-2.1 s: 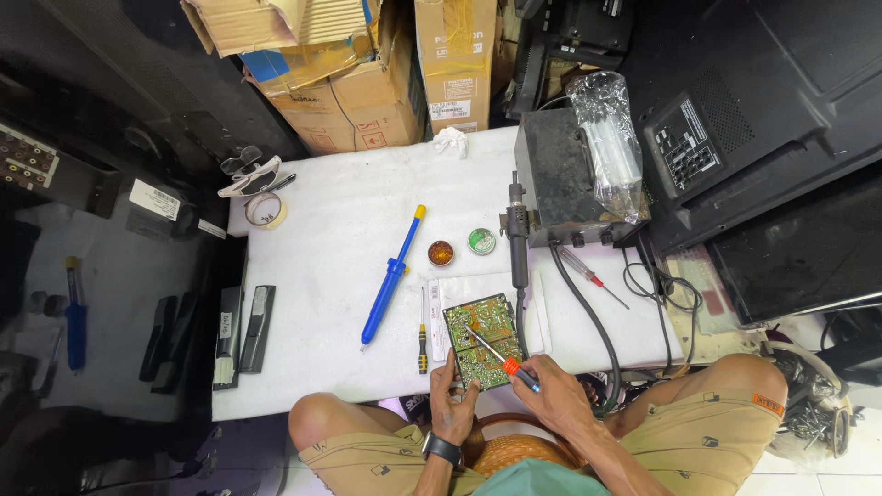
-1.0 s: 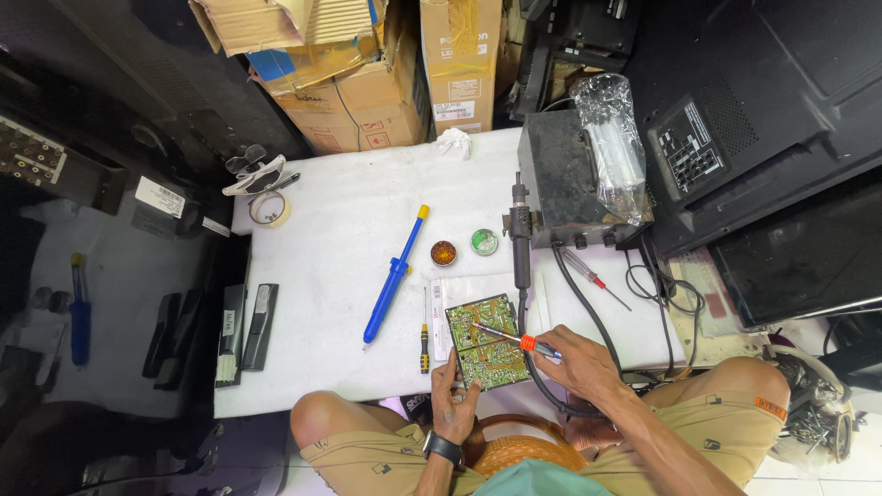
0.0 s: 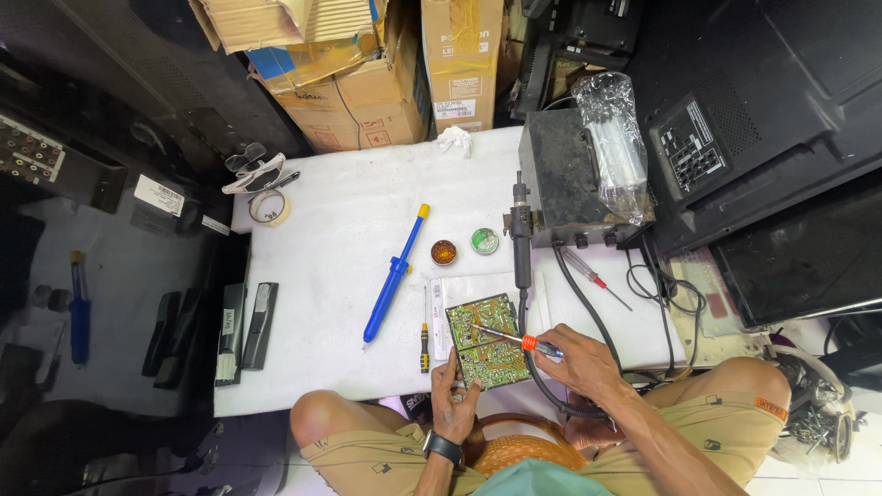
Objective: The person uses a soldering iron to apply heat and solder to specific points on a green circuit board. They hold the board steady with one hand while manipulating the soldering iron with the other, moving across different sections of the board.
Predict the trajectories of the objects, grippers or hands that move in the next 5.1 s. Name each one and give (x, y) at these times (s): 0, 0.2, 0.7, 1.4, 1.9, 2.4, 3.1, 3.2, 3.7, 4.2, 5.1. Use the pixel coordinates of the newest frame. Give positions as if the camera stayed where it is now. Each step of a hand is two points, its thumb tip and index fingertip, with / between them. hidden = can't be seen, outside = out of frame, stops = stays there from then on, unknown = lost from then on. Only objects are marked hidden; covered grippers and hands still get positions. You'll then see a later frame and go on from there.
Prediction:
right hand: (535, 353)/(539, 340) (535, 353)/(539, 339) (539, 351)/(542, 340) (533, 351)/(535, 338) (537, 341)/(539, 327) (538, 341)/(538, 328) (537, 341)/(538, 329) (537, 341)/(537, 330) (538, 338)/(538, 328) stops

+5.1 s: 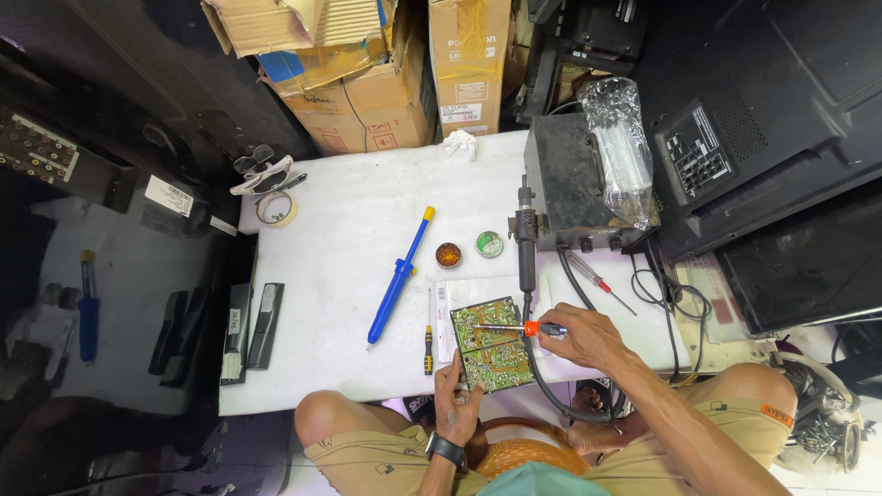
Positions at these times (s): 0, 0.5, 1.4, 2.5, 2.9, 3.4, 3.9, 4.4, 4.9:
soldering iron with orange collar: (532, 328) (532, 327) (544, 362) (535, 362) (540, 367) (531, 362) (537, 356) (539, 346) (539, 343)
right hand: (543, 336)/(542, 326) (544, 337)/(542, 326) (553, 373)/(556, 369) (543, 372)/(546, 366) (545, 377)/(551, 374) (536, 373)/(542, 369) (544, 366)/(548, 359) (546, 356)/(550, 346) (547, 352)/(552, 343)

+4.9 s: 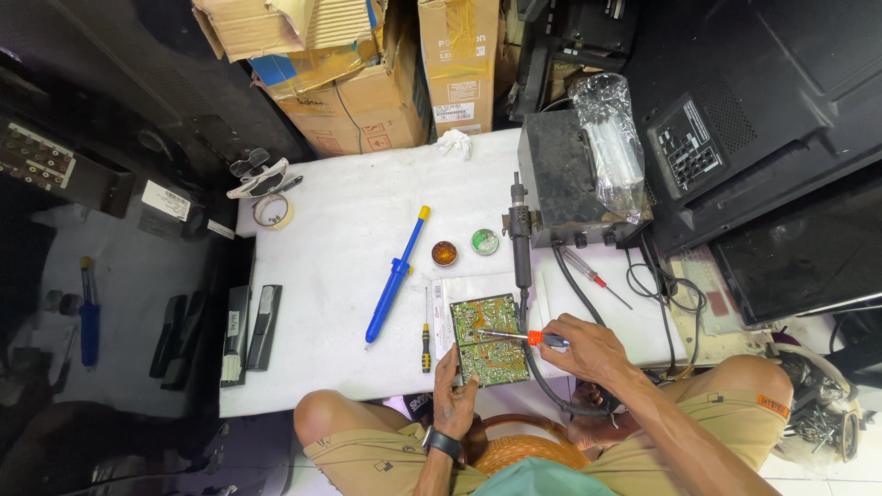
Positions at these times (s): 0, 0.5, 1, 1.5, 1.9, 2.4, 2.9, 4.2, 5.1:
green circuit board: (489, 340) (489, 340) (488, 340) (477, 336) (469, 329) (474, 319) (475, 323) (475, 342) (474, 341)
soldering iron with orange collar: (535, 338) (531, 326) (530, 324) (539, 345) (549, 342) (518, 359) (514, 360) (512, 373) (510, 368)
left hand: (474, 378)/(454, 344) (474, 376)/(452, 344) (480, 376)/(453, 350) (451, 364)/(444, 340) (431, 323)/(443, 304) (438, 301)/(446, 286) (469, 373)/(432, 293) (475, 390)/(430, 327) (473, 390)/(430, 328)
right hand: (542, 347)/(547, 338) (540, 332)/(542, 322) (539, 330)/(542, 322) (545, 351)/(548, 355) (554, 353)/(555, 352) (522, 368)/(521, 376) (519, 370)/(521, 377) (516, 385)/(524, 384) (514, 381)/(524, 381)

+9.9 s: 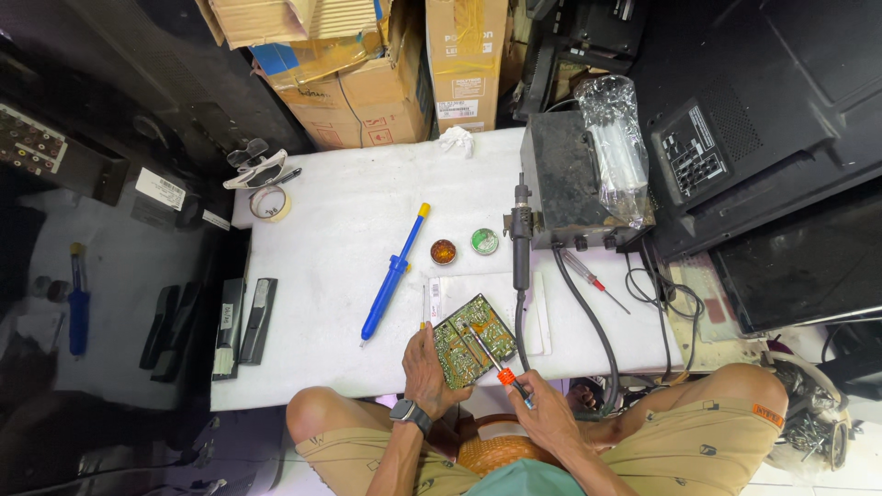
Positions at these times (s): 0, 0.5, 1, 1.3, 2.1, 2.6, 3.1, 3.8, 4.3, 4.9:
left hand: (471, 390)/(426, 327) (471, 390)/(426, 326) (471, 390)/(427, 327) (472, 390)/(425, 326) (479, 388)/(427, 323) (479, 389)/(428, 323) (479, 388)/(428, 323) (480, 387)/(427, 323) (479, 388)/(425, 324) (419, 338)/(415, 335)

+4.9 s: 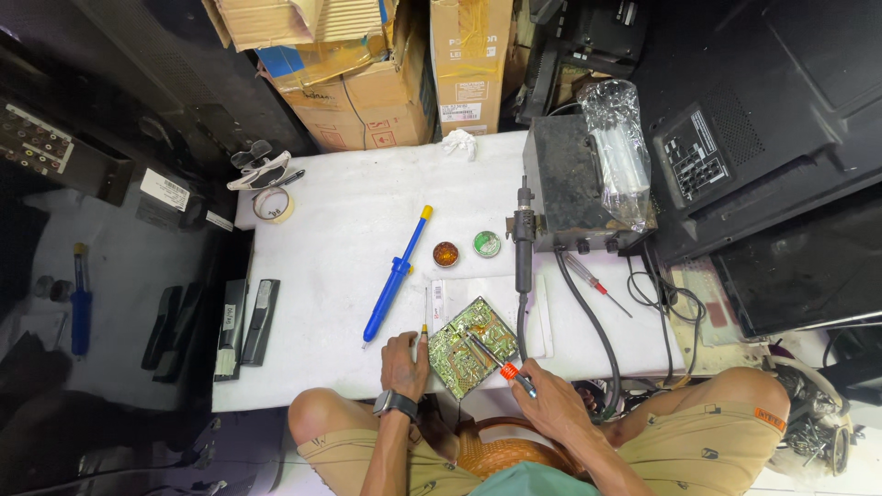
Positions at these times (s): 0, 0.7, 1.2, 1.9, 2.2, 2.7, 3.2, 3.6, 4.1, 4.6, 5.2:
small black and yellow screwdriver: (423, 339) (422, 338) (406, 326) (432, 337) (427, 328) (412, 340) (418, 342) (415, 333) stops
left hand: (421, 340)/(417, 337) (421, 325)/(418, 342) (407, 322)/(408, 319) (437, 345)/(428, 331) (428, 336)/(424, 318) (415, 341)/(425, 332) (430, 339)/(428, 342) (428, 333)/(426, 329) stops

